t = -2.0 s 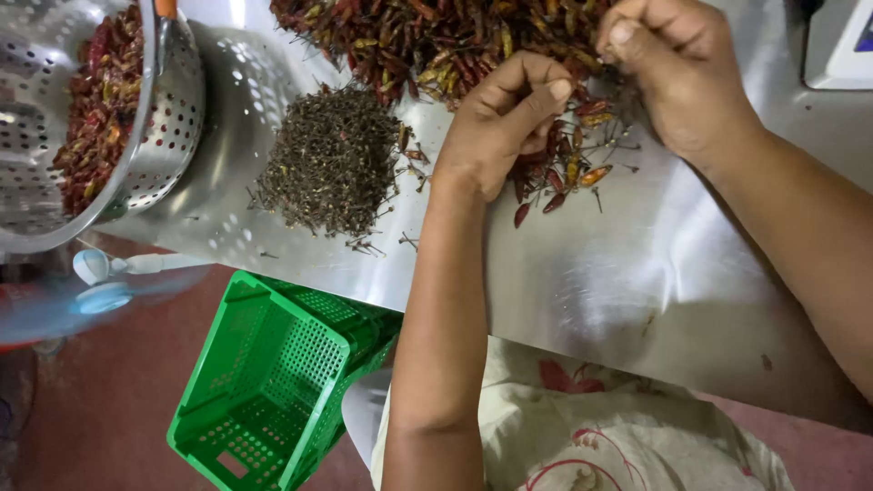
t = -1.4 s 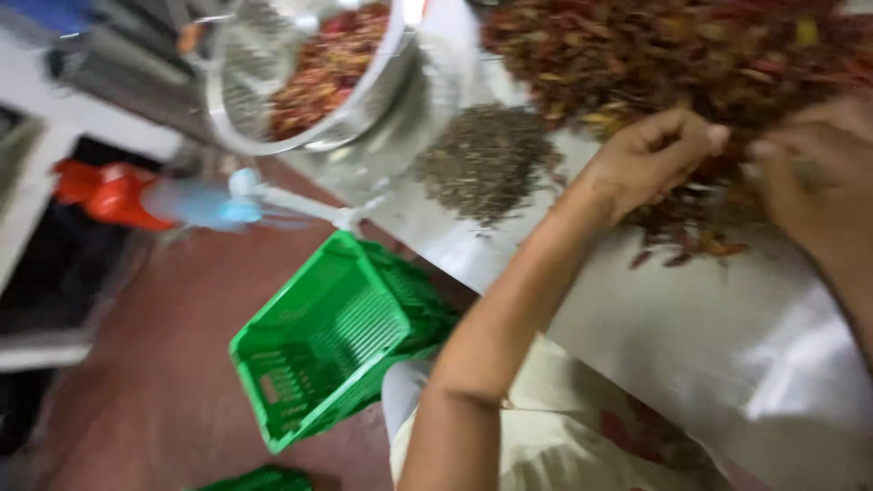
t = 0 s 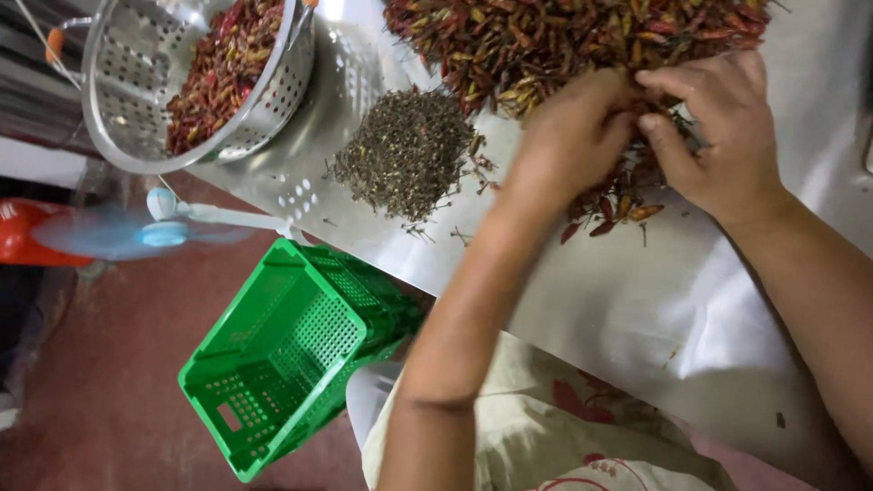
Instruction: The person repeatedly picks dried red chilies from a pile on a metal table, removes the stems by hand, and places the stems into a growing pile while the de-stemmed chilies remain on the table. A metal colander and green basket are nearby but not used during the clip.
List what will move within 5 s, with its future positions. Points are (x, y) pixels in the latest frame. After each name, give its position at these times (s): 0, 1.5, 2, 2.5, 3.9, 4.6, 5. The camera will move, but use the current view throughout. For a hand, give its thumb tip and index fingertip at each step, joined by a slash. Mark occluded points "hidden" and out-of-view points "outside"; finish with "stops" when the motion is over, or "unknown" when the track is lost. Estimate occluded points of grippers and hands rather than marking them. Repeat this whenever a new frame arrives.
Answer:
bunch of dark chili stems: (689, 130) (709, 116) (707, 111) (710, 109) (688, 133) (688, 131) (685, 115)
left hand: (621, 121)/(623, 106) (414, 111)/(418, 80) (440, 104)/(468, 86) (543, 110)/(534, 111) (632, 125)/(627, 124) (571, 100)/(578, 92) unknown
right hand: (645, 114)/(644, 79) (653, 97)/(662, 97) (662, 82)/(663, 90) (665, 76)/(663, 90) (669, 121)/(658, 120) (631, 115)/(667, 123) (638, 108)/(650, 101)

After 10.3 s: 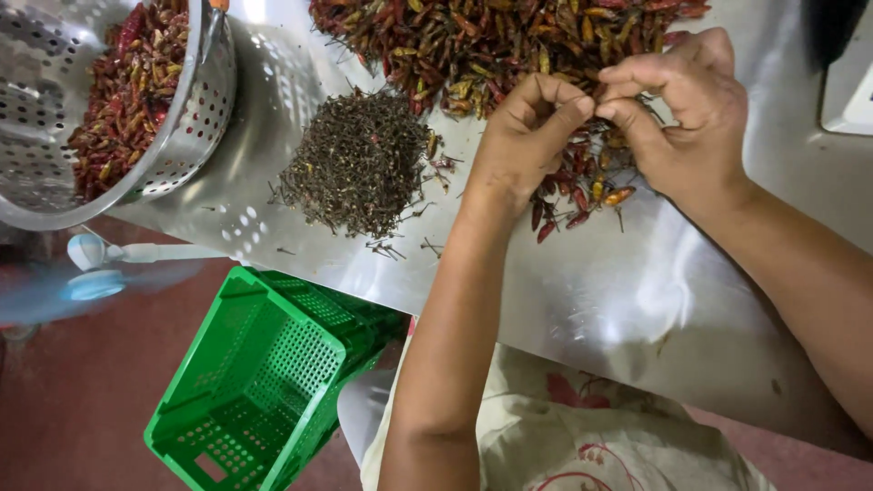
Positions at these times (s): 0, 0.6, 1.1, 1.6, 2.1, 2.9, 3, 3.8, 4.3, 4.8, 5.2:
bunch of dark chili stems: (657, 109) (650, 100) (640, 130) hidden hidden hidden hidden (651, 110) (643, 128) (637, 146) (695, 112)
left hand: (587, 102)/(578, 105) (428, 60)/(431, 71) (488, 107)/(499, 103) (500, 116)/(510, 111) (493, 98)/(505, 93) (503, 79)/(517, 68) (505, 86)/(517, 80) (550, 117)/(549, 124) (554, 120)/(550, 130) (565, 131)/(563, 131) (433, 65)/(444, 70)
right hand: (601, 89)/(608, 76) (602, 84)/(597, 77) (590, 115)/(578, 111) (619, 87)/(589, 88) (618, 93)/(585, 92) (612, 81)/(594, 80) (615, 77)/(598, 80) (609, 89)/(592, 86) (584, 118)/(586, 112) (594, 119)/(598, 138) (646, 79)/(645, 113)

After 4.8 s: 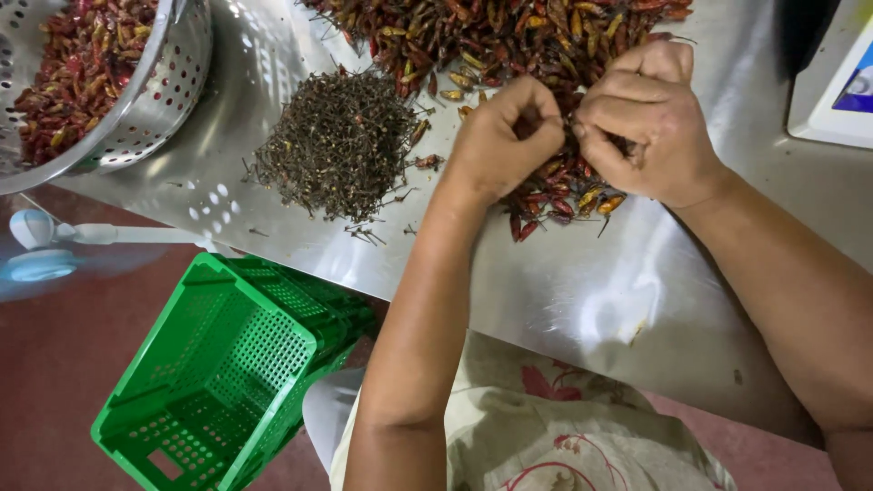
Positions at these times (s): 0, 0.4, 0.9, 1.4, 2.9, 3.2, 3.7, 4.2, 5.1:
bunch of dark chili stems: (621, 143) (677, 112) (662, 91) (653, 93) hidden hidden hidden hidden (630, 99)
left hand: (552, 124)/(550, 124) (423, 48)/(433, 54) (495, 123)/(507, 95) (526, 116)/(517, 118) outside (181, 17)/outside (527, 112)/(508, 94) (484, 26)/(502, 39) (539, 70)/(540, 84)
right hand: (581, 114)/(583, 133) (633, 76)/(630, 111) (626, 56)/(611, 75) (607, 73)/(601, 75) (631, 38)/(633, 61) (634, 48)/(622, 56) (625, 52)/(616, 61) (595, 80)/(565, 76) (603, 85)/(587, 77)

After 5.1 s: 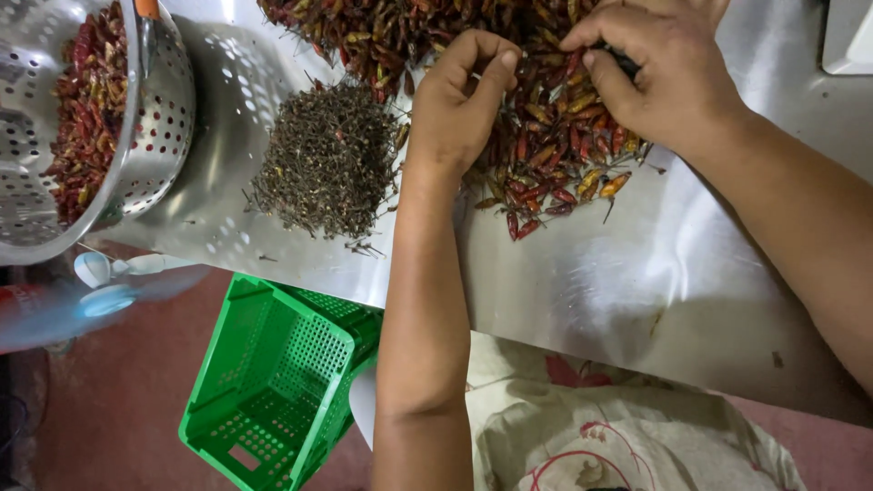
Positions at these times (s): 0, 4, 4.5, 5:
left hand: (507, 55)/(513, 69) (553, 77)/(550, 82) (524, 87)/(531, 81) (535, 67)/(539, 54)

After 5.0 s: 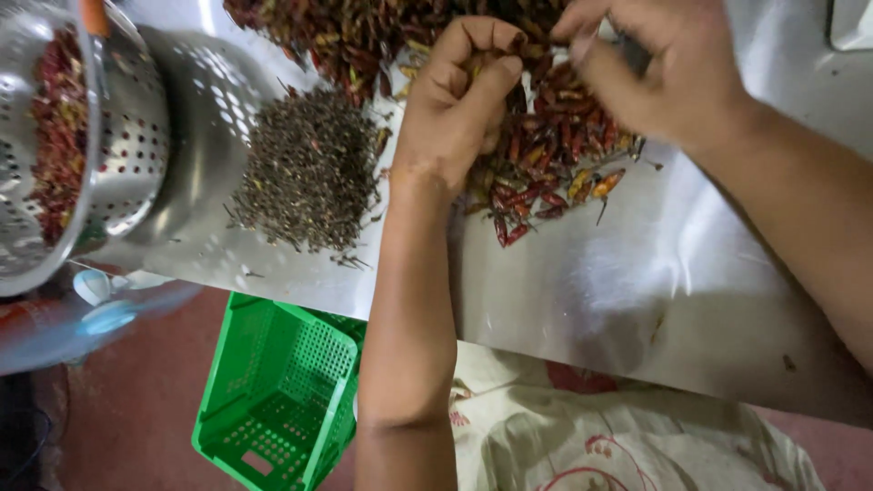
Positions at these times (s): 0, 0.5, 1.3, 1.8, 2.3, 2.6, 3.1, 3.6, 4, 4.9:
left hand: (514, 62)/(517, 47) (532, 54)/(541, 32) (522, 42)/(537, 38) (544, 63)/(531, 69) (369, 25)/(395, 39) (380, 15)/(429, 57) (524, 36)/(540, 60) (547, 63)/(536, 80) (543, 69)/(533, 80) (533, 59)/(528, 64)

